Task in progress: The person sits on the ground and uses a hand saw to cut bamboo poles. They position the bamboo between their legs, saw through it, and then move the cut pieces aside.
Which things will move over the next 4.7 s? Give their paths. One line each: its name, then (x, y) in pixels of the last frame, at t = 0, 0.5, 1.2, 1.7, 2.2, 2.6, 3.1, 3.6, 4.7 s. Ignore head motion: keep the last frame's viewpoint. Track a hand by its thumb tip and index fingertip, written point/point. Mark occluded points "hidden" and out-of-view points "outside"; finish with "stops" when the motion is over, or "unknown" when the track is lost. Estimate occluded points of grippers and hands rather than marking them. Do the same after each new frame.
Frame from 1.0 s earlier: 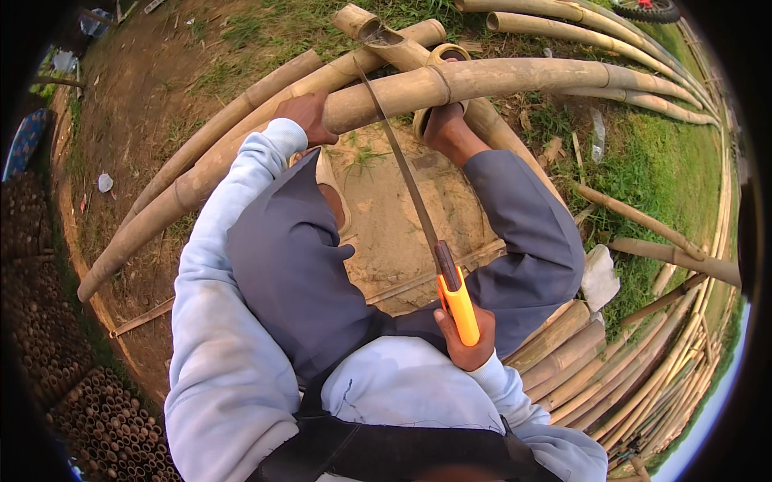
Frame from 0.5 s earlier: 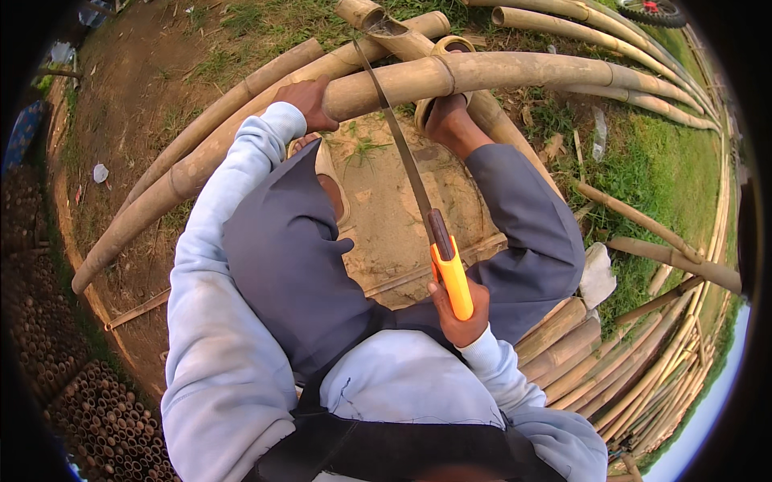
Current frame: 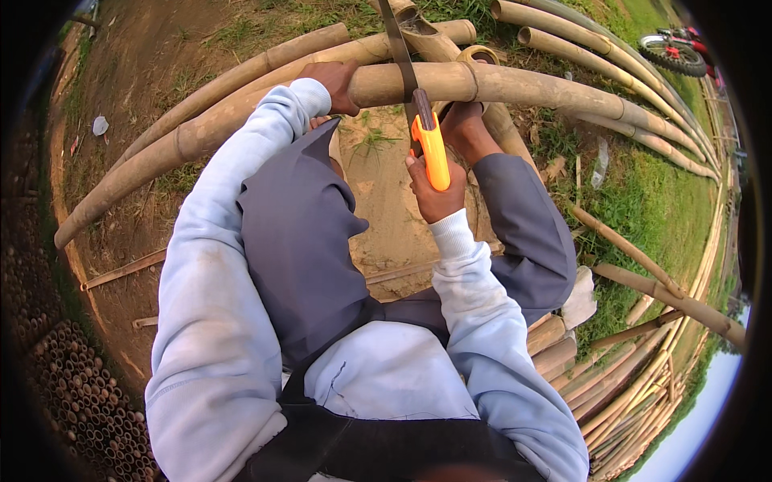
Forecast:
hand saw with orange handle: (420, 102) (419, 85) (424, 112) (421, 99) (417, 86) (420, 98) (433, 147) (434, 162) (432, 152)
right hand: (414, 177)/(417, 177) (414, 153)/(419, 158) (417, 183)/(423, 188) (414, 167)/(420, 175) (410, 148)/(417, 158) (418, 164)/(424, 172) (426, 204)/(430, 207) (422, 209)/(426, 206) (429, 223)/(435, 226)

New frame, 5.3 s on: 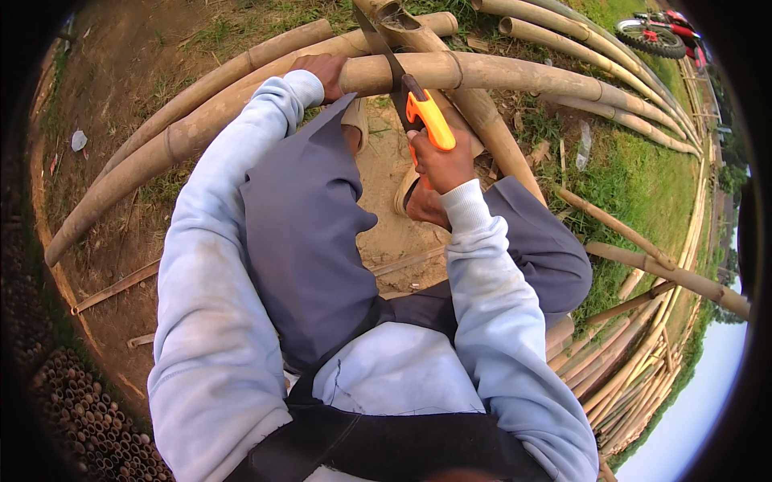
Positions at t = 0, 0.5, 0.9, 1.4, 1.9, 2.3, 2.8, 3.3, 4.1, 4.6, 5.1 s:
hand saw with orange handle: (411, 89) (405, 114) (408, 111) (404, 108) (402, 109) (422, 180) (420, 174) (418, 182) (394, 110) (391, 101) (387, 100)
long thick bamboo pole: (364, 75) (358, 76) (358, 79) (359, 79) (358, 77) (357, 77) (357, 76) (353, 77) (351, 80) (351, 77) (225, 131)
left hand: (346, 94)/(339, 63) (347, 96)/(331, 67) (336, 103)/(327, 71) (335, 104)/(331, 69) (334, 104)/(332, 67) (338, 103)/(333, 67) (336, 101)/(333, 65) (328, 104)/(333, 62) stops
right hand: (409, 136)/(411, 140) (400, 170)/(409, 178) (409, 174)/(414, 176) (404, 172)/(409, 176) (402, 168)/(408, 178) (416, 226)/(420, 225) (411, 221)/(414, 218) (413, 228)/(415, 218) (397, 173)/(404, 180) (391, 160)/(397, 166) (387, 150)/(393, 151)

